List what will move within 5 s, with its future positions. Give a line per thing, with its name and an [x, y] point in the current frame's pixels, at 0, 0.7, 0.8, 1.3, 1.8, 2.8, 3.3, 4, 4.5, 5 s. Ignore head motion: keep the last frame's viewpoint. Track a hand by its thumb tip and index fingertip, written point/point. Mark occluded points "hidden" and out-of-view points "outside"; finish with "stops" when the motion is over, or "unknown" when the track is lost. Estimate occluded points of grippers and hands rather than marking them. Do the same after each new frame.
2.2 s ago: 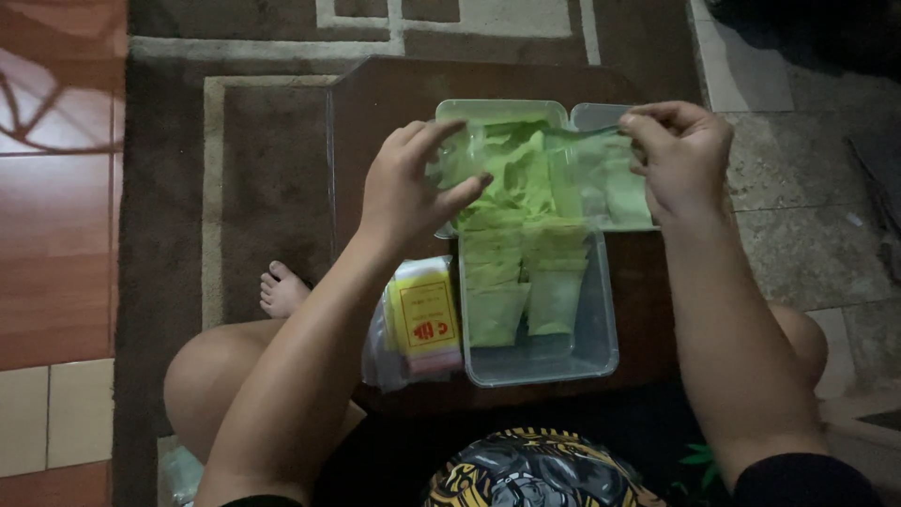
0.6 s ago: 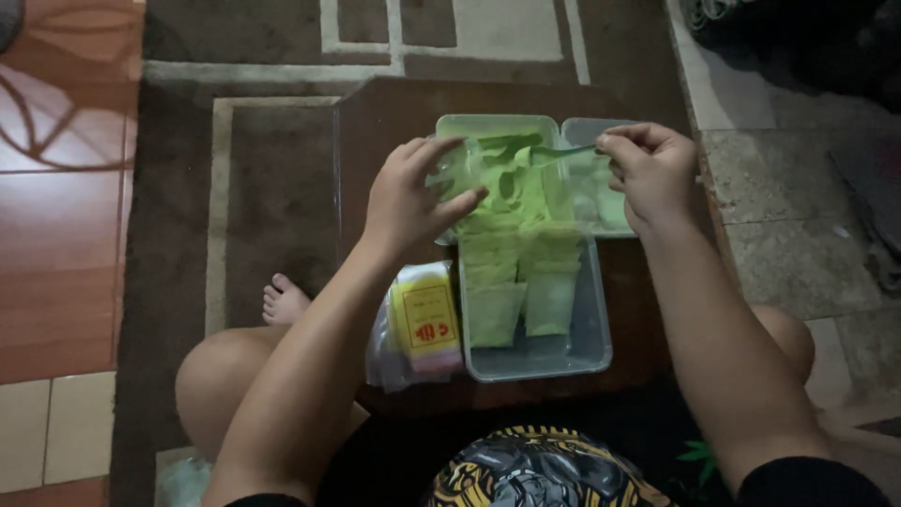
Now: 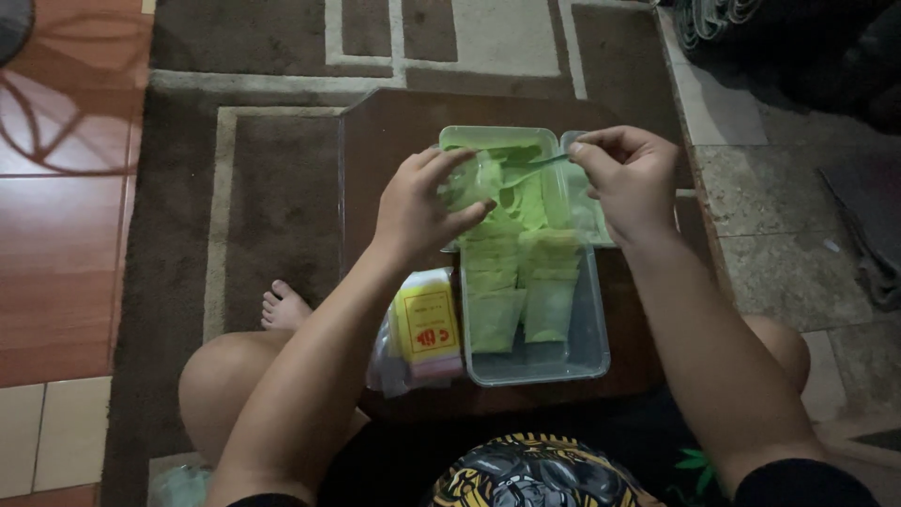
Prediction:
green plastic spoon: [527, 168] [551, 146] [558, 166] [552, 209] stops
small zip bag of green powder: [470, 183] [458, 174] [456, 171] [447, 165] [471, 196] [575, 248] [537, 315] [507, 337] stops
left hand: [482, 210]/[473, 156] [478, 197]/[464, 146] [475, 192]/[459, 143] [474, 181]/[451, 138] [494, 214]/[464, 171] [488, 240]/[493, 204] [481, 228]/[481, 188] [485, 225]/[484, 190] [514, 320]/[512, 272] [497, 325]/[503, 248]
right hand: [572, 146]/[579, 140] [602, 142]/[604, 137] [603, 155]/[604, 148] [587, 183]/[594, 161] [476, 235]/[482, 203] [578, 274]/[590, 254] [544, 331]/[549, 316] [556, 290]/[556, 272] [573, 290]/[580, 271] [586, 290]/[581, 273]

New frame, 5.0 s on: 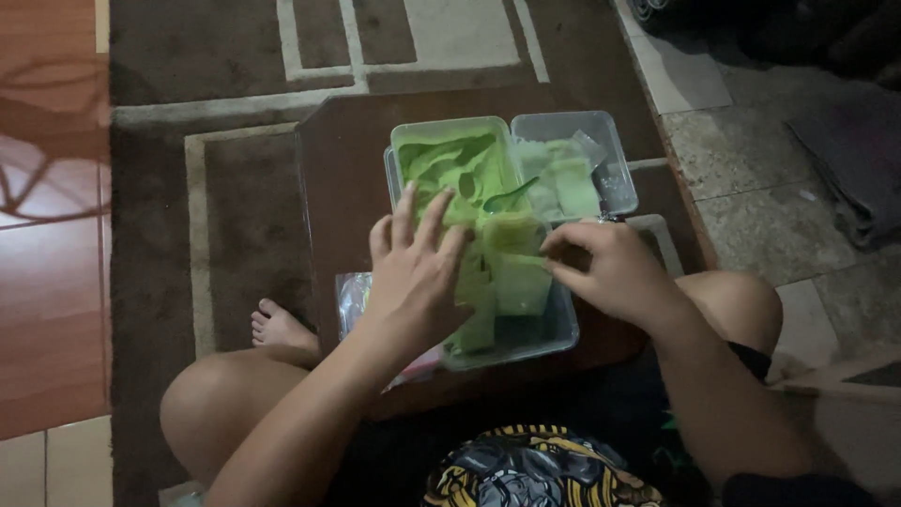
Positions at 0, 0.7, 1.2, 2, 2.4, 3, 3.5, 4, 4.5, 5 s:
small zip bag of green powder: [522, 284] [511, 254] [532, 269] [525, 259] [514, 253] [496, 251] [498, 262] [491, 280] [381, 199] [384, 169]
left hand: [469, 315]/[463, 240] [497, 264]/[503, 209] [511, 267]/[527, 218] [510, 253]/[503, 221] [500, 257]/[472, 245] [486, 256]/[477, 212] [496, 265]/[478, 216] [505, 311]/[496, 252] [418, 226]/[388, 173] [413, 200]/[382, 144]
right hand: [551, 270]/[543, 254] [537, 245]/[537, 213] [558, 252]/[549, 227] [539, 272]/[549, 226] [517, 270]/[526, 225] [498, 262]/[512, 209] [486, 321]/[502, 222] [480, 310]/[474, 251] [529, 242]/[506, 212] [532, 180]/[528, 165]

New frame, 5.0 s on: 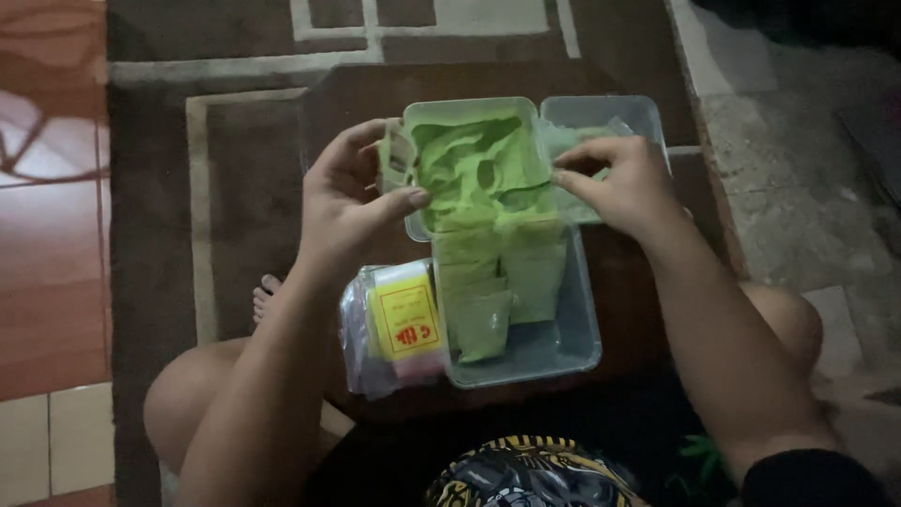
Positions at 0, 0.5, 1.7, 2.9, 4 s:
green plastic spoon: [527, 190] [508, 151] [482, 157] [514, 141] [529, 138]
small zip bag of green powder: [397, 159] [409, 162] [437, 182] [436, 172] [430, 162]
left hand: [428, 196]/[396, 128] [450, 195]/[414, 132] [472, 209]/[446, 152] [468, 203]/[444, 146] [458, 194]/[429, 134]
right hand: [563, 174]/[560, 156] [539, 129]/[538, 117] [498, 144]/[511, 148] [558, 108]/[566, 112] [570, 113]/[575, 113]

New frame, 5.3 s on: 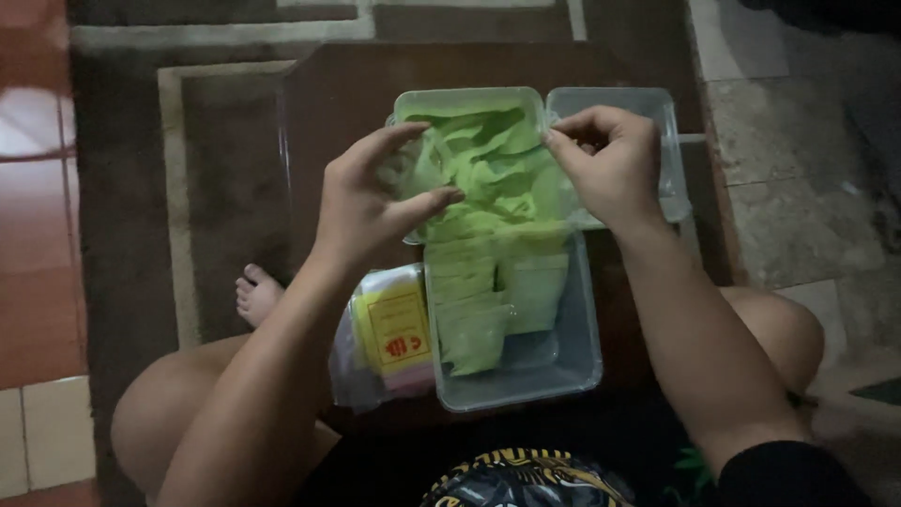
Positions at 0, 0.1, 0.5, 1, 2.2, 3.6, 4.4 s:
green plastic spoon: [521, 155] [527, 149] [521, 136] [501, 134] [505, 140] [538, 141] [532, 164]
small zip bag of green powder: [421, 166] [416, 167] [431, 167] [428, 166] [431, 168] [414, 149] [414, 153]
left hand: [455, 194]/[426, 127] [456, 194]/[424, 126] [459, 195]/[433, 128] [460, 197]/[432, 134] [467, 197]/[441, 137] [441, 175]/[421, 114] [451, 182]/[421, 119]
right hand: [548, 135]/[554, 124] [555, 129]/[563, 118] [573, 105]/[585, 103] [567, 124]/[571, 135] [548, 115]/[558, 122] [585, 111]/[592, 116] [561, 146]/[569, 140]

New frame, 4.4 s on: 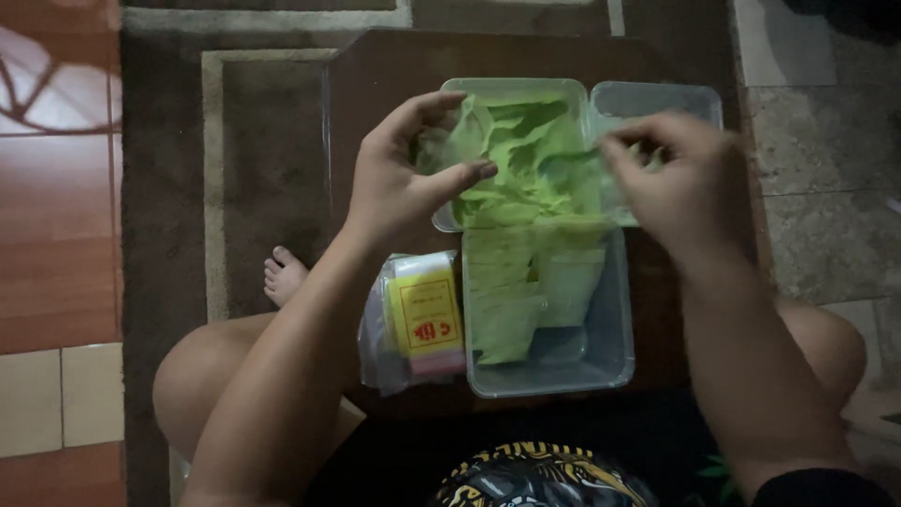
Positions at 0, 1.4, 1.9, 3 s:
small zip bag of green powder: [456, 139] [509, 349] [508, 340] [494, 329]
left hand: [491, 170]/[465, 106] [489, 335]/[509, 286] [488, 329]/[471, 331] [482, 312]/[494, 257]
right hand: [601, 141]/[610, 135] [532, 360]/[528, 362] [523, 355]/[518, 358] [499, 356]/[525, 299]

